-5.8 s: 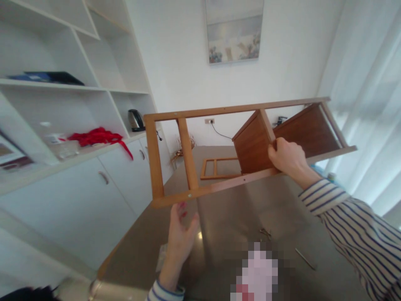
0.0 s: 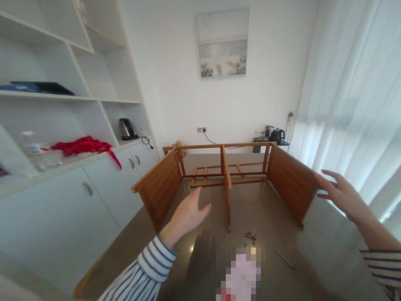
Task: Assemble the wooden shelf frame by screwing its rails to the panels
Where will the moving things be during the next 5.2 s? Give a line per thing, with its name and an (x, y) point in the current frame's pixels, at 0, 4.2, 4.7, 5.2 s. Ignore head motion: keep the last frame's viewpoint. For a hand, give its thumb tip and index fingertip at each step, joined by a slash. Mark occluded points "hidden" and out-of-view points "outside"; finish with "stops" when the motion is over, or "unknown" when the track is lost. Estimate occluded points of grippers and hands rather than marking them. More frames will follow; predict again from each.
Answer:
wooden shelf assembly with three panels: (226, 182) (215, 175) stops
ladder-shaped wooden side frame: (231, 174) hidden hidden (272, 154)
left hand: (208, 204)/(201, 188) (295, 200)/(290, 175) (294, 203)/(288, 178) (291, 211)/(287, 186)

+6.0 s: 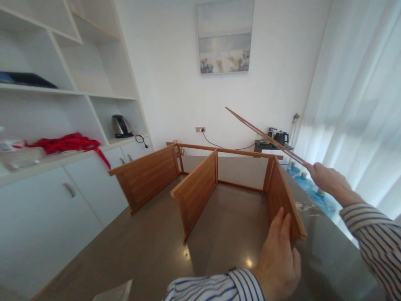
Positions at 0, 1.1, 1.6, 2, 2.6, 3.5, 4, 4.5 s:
ladder-shaped wooden side frame: (276, 144) (210, 142) (166, 202) (175, 216) (175, 225) (178, 225) (179, 212) (175, 246)
left hand: (292, 253)/(288, 216) (142, 184)/(132, 172) outside/(16, 195) (57, 215)/(45, 214) (42, 231)/(36, 230) (54, 234)/(55, 232) outside (79, 199)/(64, 191)
right hand: (306, 166)/(313, 174) (333, 195)/(357, 192) outside outside outside outside unknown

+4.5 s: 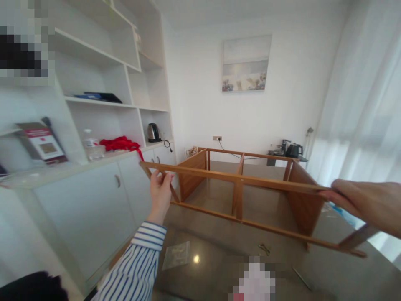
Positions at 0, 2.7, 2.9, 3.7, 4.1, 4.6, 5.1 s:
wooden shelf assembly with three panels: (238, 184) (238, 184) (238, 184) (238, 184) (238, 184) (254, 183) (257, 182)
ladder-shaped wooden side frame: (239, 200) (265, 208) (265, 210) (266, 208) (266, 207) (264, 205) (269, 205)
left hand: (170, 174)/(162, 169) (198, 199)/(195, 197) (200, 198)/(196, 198) (202, 198)/(195, 193) (205, 209)/(200, 198) (202, 215)/(201, 209) (204, 211)/(201, 210)
right hand: (321, 200)/(336, 198) (336, 203)/(337, 208) (334, 204)/(337, 208) unknown

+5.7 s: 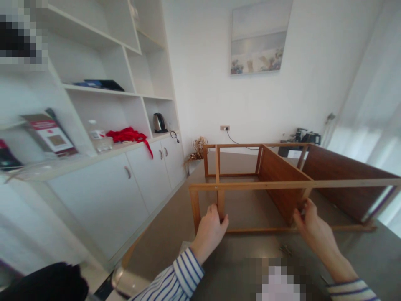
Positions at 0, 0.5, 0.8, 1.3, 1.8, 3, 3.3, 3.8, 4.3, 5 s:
ladder-shaped wooden side frame: (301, 206) (300, 205) (301, 205) (300, 206) (299, 206) (287, 207) (288, 211) stops
left hand: (225, 215)/(219, 211) (226, 215)/(220, 209) (227, 214)/(219, 208) (228, 217)/(220, 206) (226, 215)/(218, 203) (225, 216)/(217, 202) stops
right hand: (296, 212)/(303, 201) (297, 213)/(306, 201) (305, 222)/(308, 210) (285, 258)/(284, 262) (281, 256)/(282, 262) (231, 191)/(230, 187) stops

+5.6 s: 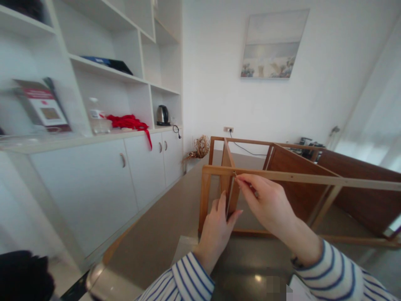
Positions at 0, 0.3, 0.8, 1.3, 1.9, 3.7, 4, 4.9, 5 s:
metal hex key: hidden hidden hidden hidden hidden outside (352, 289) (249, 187) (243, 184)
right hand: (243, 185)/(236, 181) (241, 181)/(235, 177) (239, 178)/(235, 177) (238, 177)/(236, 177) (239, 178)/(236, 178) outside (345, 286)/(349, 294) (249, 188)/(246, 191) (243, 184)/(241, 187)

